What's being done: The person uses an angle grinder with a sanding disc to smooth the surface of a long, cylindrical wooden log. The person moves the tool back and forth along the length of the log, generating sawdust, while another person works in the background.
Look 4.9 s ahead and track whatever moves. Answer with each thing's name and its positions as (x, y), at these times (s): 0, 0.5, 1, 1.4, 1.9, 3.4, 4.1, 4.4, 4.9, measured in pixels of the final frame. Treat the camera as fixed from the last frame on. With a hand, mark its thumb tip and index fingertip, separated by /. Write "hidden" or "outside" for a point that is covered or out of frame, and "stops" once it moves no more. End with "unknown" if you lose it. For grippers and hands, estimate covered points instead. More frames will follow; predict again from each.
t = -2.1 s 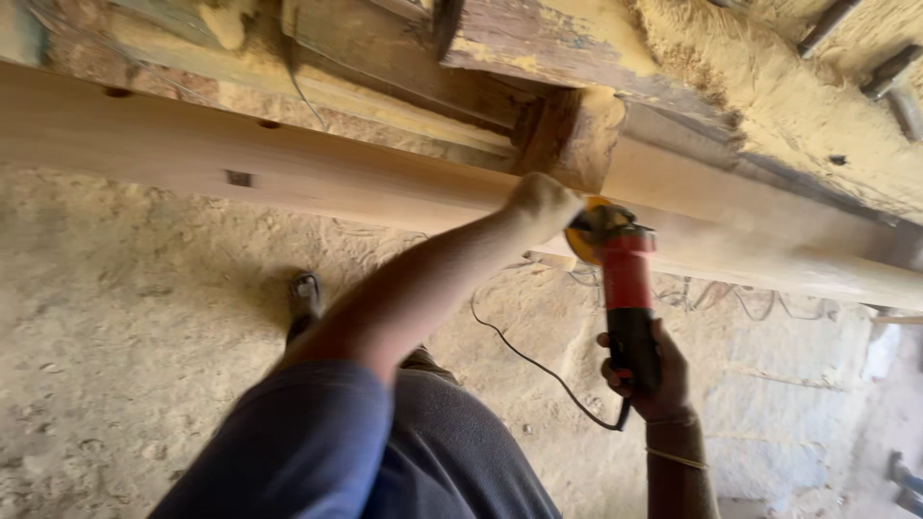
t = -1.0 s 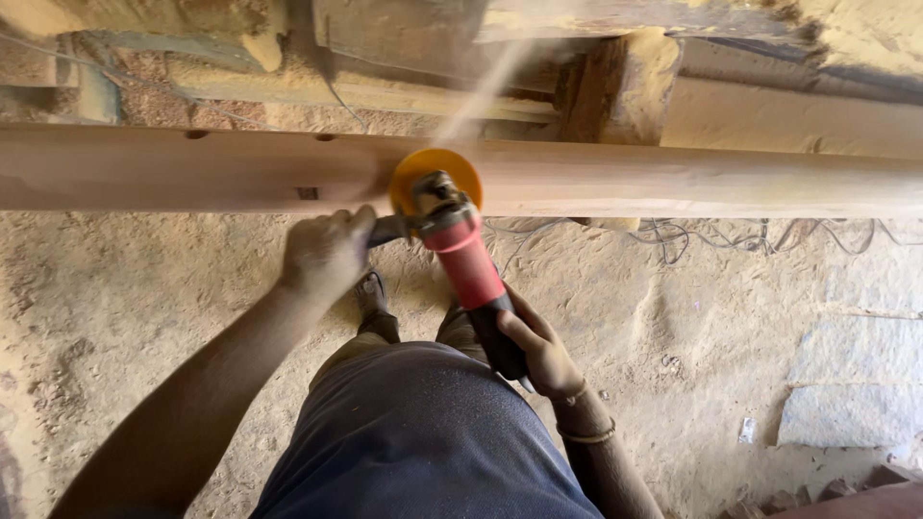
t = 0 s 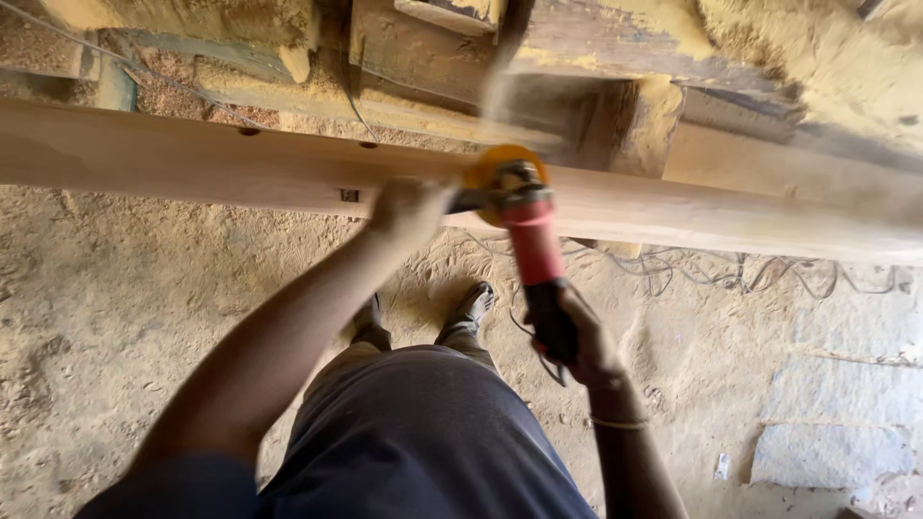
red and black angle grinder with yellow disc: (532, 245) (235, 172) (528, 223) (659, 245) (338, 159) (363, 165) (462, 209) (601, 259) (414, 209)
left hand: (452, 183)/(447, 189) (103, 201)/(94, 208) (438, 179)/(439, 173) (566, 184)/(557, 177) (208, 154)/(204, 153) (250, 149)/(240, 152) (366, 158)/(360, 173) (541, 186)/(529, 191) (311, 179)/(314, 161)
right hand: (565, 294)/(538, 290) (286, 205)/(275, 202) (570, 257)/(535, 279) (703, 278)/(650, 288) (395, 184)/(367, 223) (421, 208)/(389, 225) (499, 266)/(489, 237) (616, 312)/(586, 305) (448, 256)/(448, 229)

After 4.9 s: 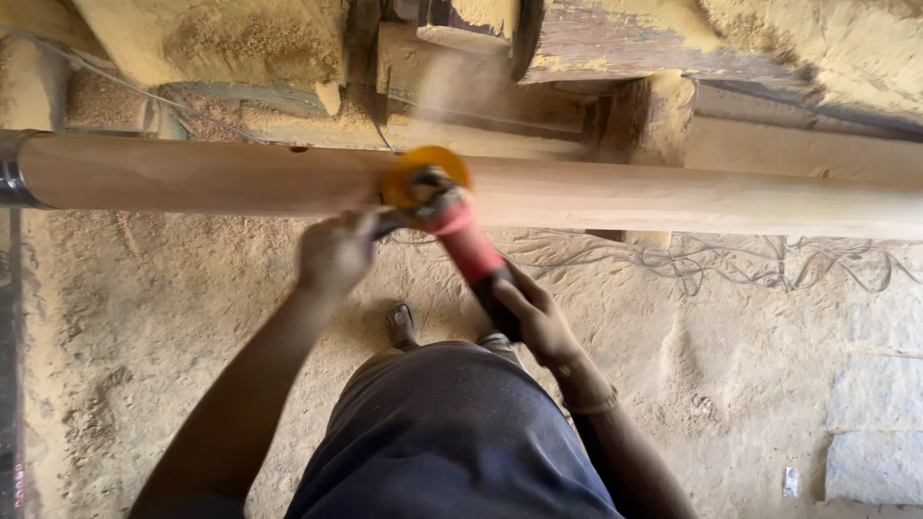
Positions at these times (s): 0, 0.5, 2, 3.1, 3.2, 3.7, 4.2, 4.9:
red and black angle grinder with yellow disc: (463, 241) (293, 236) (615, 306) (432, 243) (391, 228) (494, 258) (628, 282) (704, 263)
left hand: (369, 218)/(372, 202) (214, 260)/(205, 271) (534, 259)/(547, 242) (343, 231)/(339, 231) (305, 233)/(297, 246) (403, 231)/(408, 220) (550, 231)/(543, 226) (645, 206)/(635, 211)
right hand: (499, 284)/(495, 257) (351, 272)/(361, 242) (634, 342)/(613, 349) (464, 281)/(473, 291) (427, 265)/(439, 275) (517, 293)/(517, 304) (652, 314)/(625, 328) (718, 297)/(685, 321)

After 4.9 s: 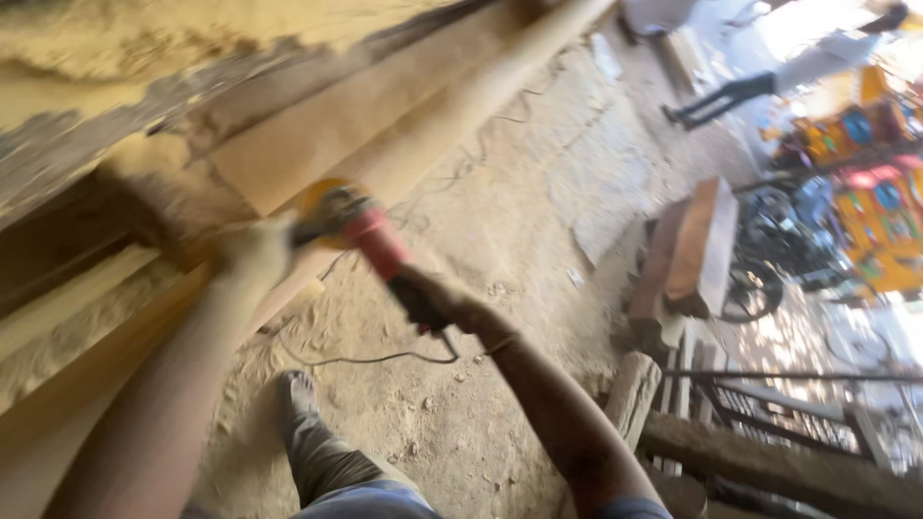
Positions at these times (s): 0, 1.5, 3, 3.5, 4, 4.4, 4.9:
red and black angle grinder with yellow disc: (378, 242) (419, 171) (405, 168) (278, 176) (457, 170) (358, 237) outside
left hand: (290, 222)/(288, 230) (156, 404)/(115, 378) (328, 176)/(322, 150) (181, 196)/(154, 178) (374, 154)/(380, 136) (220, 256)/(222, 247) outside
right hand: (402, 271)/(400, 300) (404, 205)/(410, 186) (423, 186)/(410, 171) (353, 188)/(321, 166) (488, 182)/(467, 173) (402, 253)/(375, 229) outside

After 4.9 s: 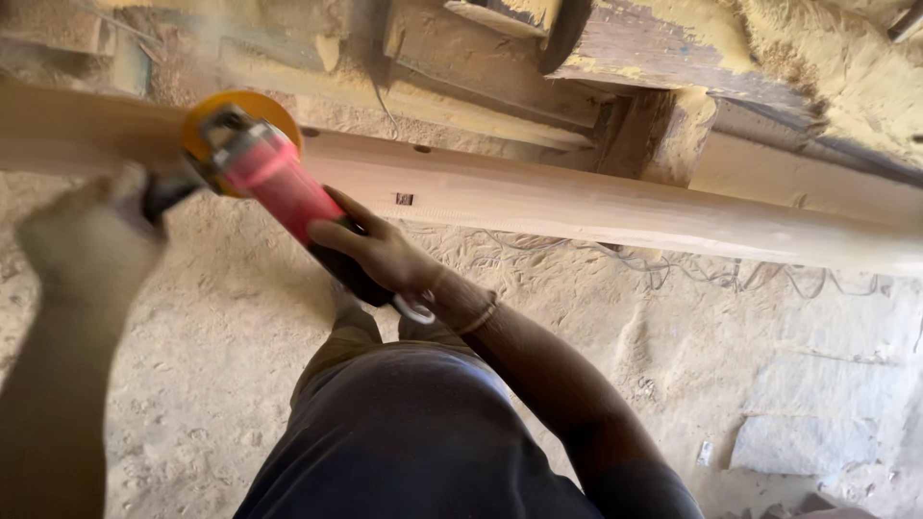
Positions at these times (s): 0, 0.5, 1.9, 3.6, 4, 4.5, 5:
red and black angle grinder with yellow disc: (288, 195) (470, 194) (414, 171) (364, 201) (506, 225) (518, 192) (214, 138)
left hand: (161, 187)/(144, 208) (376, 156)/(379, 153) (317, 138)/(325, 136) (276, 182)/(277, 194) (439, 161)/(435, 172) (449, 130)/(440, 141) (128, 161)/(120, 155)
right hand: (318, 227)/(325, 188) (508, 227)/(470, 247) (444, 206)/(401, 234) (375, 249)/(393, 235) (521, 263)/(510, 267) (534, 224)/(516, 251) (222, 149)/(250, 170)

